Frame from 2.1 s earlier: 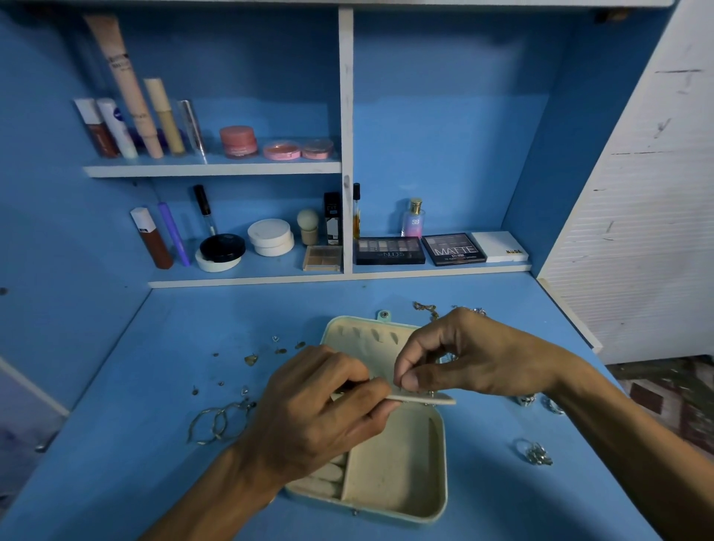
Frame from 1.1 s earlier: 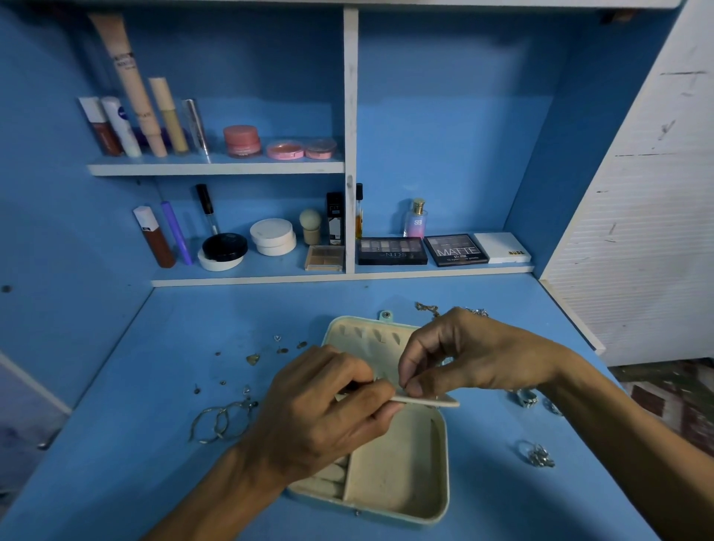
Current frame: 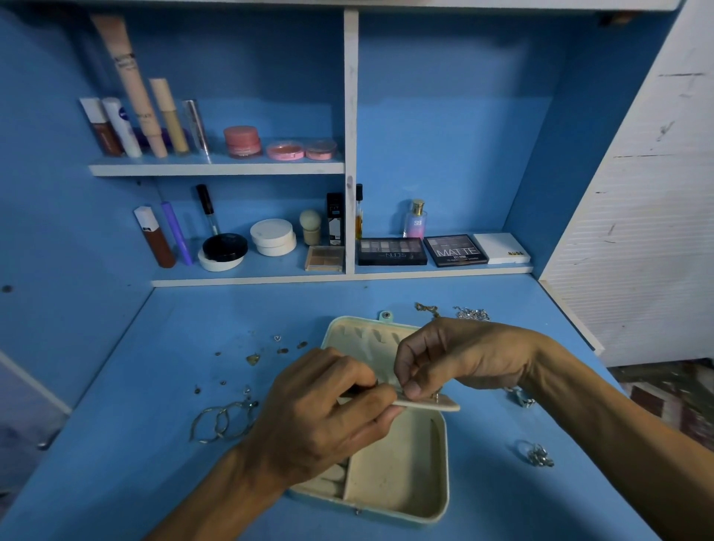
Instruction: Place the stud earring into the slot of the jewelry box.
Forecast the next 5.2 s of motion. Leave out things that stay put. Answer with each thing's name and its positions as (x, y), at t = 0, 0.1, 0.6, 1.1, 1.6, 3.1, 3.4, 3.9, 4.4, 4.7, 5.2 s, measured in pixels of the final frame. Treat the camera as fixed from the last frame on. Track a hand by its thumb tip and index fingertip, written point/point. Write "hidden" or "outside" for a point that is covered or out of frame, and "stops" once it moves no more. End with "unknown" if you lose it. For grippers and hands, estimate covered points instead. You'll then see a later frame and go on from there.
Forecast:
cream perforated earring panel of the jewelry box: (397, 398) (396, 398) (400, 398) (399, 394) (397, 394) (393, 410) (394, 406) (391, 395) (389, 382) (401, 341) (401, 330)
right hand: (410, 397)/(403, 390) (408, 399)/(401, 390) (412, 399)/(405, 392) (425, 382)/(413, 380) (414, 383)/(408, 384) (418, 392)/(402, 396) (414, 395)/(400, 400) (411, 394)/(402, 398) (410, 379)/(391, 379) (421, 303)/(412, 317) (419, 305)/(411, 312)

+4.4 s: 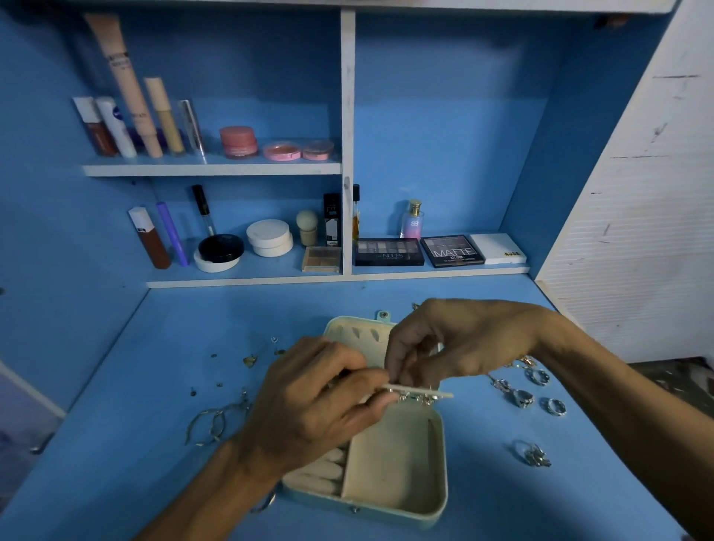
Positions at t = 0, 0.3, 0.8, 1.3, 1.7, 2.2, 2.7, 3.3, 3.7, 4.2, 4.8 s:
cream perforated earring panel of the jewelry box: (389, 388) (392, 353) (386, 345) (382, 350) (379, 357) (362, 358) stops
heart-shaped stud earring: (250, 361) (250, 361) (250, 361) (250, 361) (250, 361) (250, 361) (250, 361) (250, 361) (246, 358) (221, 356) (188, 353)
left hand: (386, 377)/(372, 368) (399, 328)/(385, 304) (348, 301)/(351, 295) (335, 328)/(336, 320) (269, 342)/(278, 337) (211, 362)/(219, 356) (262, 326)/(272, 317) (211, 369)/(218, 354) (257, 363)/(257, 351) (223, 339)/(226, 326) (185, 355)/(184, 346)
right hand: (408, 380)/(389, 381) (419, 304)/(410, 318) (417, 306)/(409, 313) (418, 316)/(407, 326) (413, 318)/(407, 323) (329, 329)/(318, 332) (318, 330)/(308, 333) (287, 348)/(274, 345) (285, 341)/(275, 342) (283, 329)/(273, 336) (256, 340)/(251, 341)

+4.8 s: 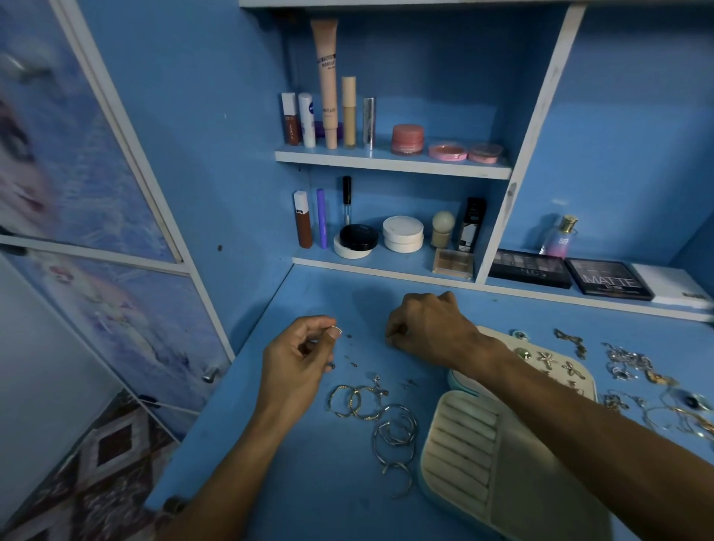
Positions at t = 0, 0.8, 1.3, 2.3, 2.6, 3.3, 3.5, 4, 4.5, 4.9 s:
cream perforated earring panel of the jewelry box: (530, 366) (530, 366) (530, 366) (567, 373) (568, 374) (566, 371) (566, 371) (569, 372) (575, 371) (572, 380)
heart-shaped stud earring: (336, 330) (381, 327) (504, 362) (503, 364) (501, 368) (502, 371) (502, 369) (496, 372) (499, 370) (499, 377)
left hand: (333, 331)/(334, 323) (378, 327)/(381, 318) (498, 358)/(514, 355) (501, 359)/(505, 355) (499, 361)/(509, 360) (498, 360)/(511, 366) (498, 357)/(508, 363) (489, 363)/(500, 364) (498, 366)/(494, 360) (497, 371)/(471, 325)
right hand: (392, 331)/(385, 331) (445, 318)/(439, 318) (562, 345)/(560, 346) (571, 321)/(564, 321) (573, 322)/(565, 322) (569, 321)/(561, 322) (568, 321)/(562, 322) (571, 319)/(562, 320) (574, 319)/(566, 319) (591, 328)/(577, 331)

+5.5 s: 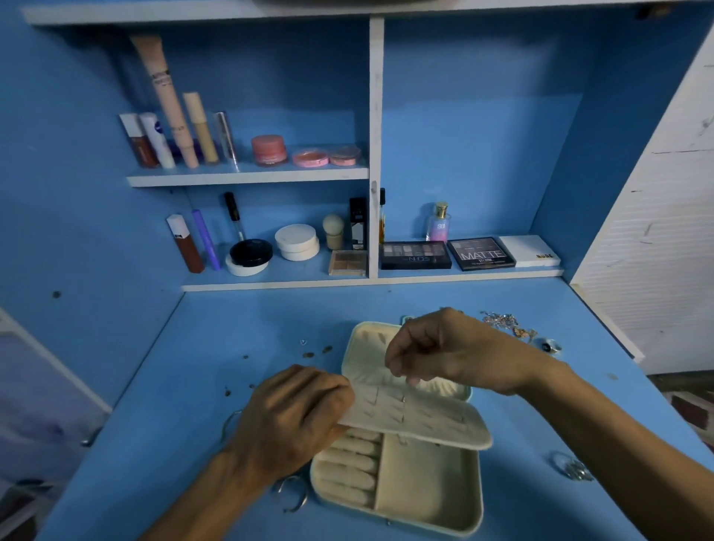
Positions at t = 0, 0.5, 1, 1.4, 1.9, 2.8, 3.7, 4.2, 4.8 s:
cream perforated earring panel of the jewelry box: (408, 413) (408, 424) (409, 423) (410, 422) (408, 423) (406, 422) (409, 351) (407, 358) (404, 357)
silver flower-shaped stud earring: (443, 323) (443, 323) (443, 323) (443, 323) (443, 323) (443, 323) (443, 323) (443, 323) (437, 461)
left hand: (349, 398)/(341, 392) (351, 398)/(343, 395) (351, 394)/(339, 395) (357, 397)/(341, 394) (349, 393)/(338, 396) (357, 403)/(338, 394) (378, 355)/(358, 295) (381, 355)/(370, 322) (441, 438)/(433, 441)
right hand: (403, 366)/(393, 367) (386, 386)/(376, 392) (382, 388)/(373, 396) (382, 387)/(372, 393) (381, 390)/(373, 396) (379, 392)/(374, 395) (450, 294)/(439, 315) (447, 317)/(433, 322) (446, 323)/(433, 321)

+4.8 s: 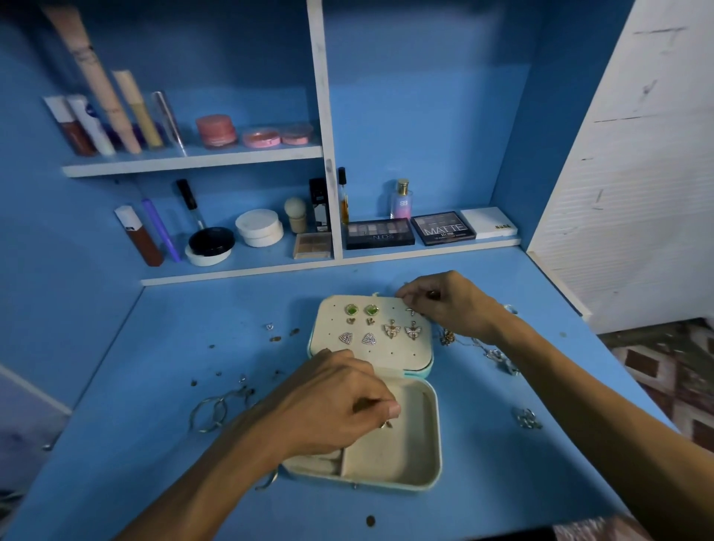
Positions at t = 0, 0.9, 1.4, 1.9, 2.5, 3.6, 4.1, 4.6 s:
cream perforated earring panel of the jewelry box: (370, 332) (376, 334) (373, 326) (375, 329) (384, 337) (369, 392) (369, 395) (370, 399)
silver flower-shaped stud earring: (386, 423) (334, 341) (352, 328) (394, 329) (393, 330) (322, 419) (314, 425) (307, 432)
left hand: (402, 404)/(397, 408) (327, 341)/(332, 344) (346, 330)/(349, 324) (390, 325)/(390, 319) (389, 328)/(388, 323) (306, 421)/(314, 413) unknown
right hand: (409, 296)/(397, 296) (406, 294)/(393, 295) (405, 284)/(396, 284) (407, 294)/(393, 302) (405, 294)/(393, 303) (409, 329)/(401, 327) (407, 350)/(395, 346) (409, 348)/(407, 359)

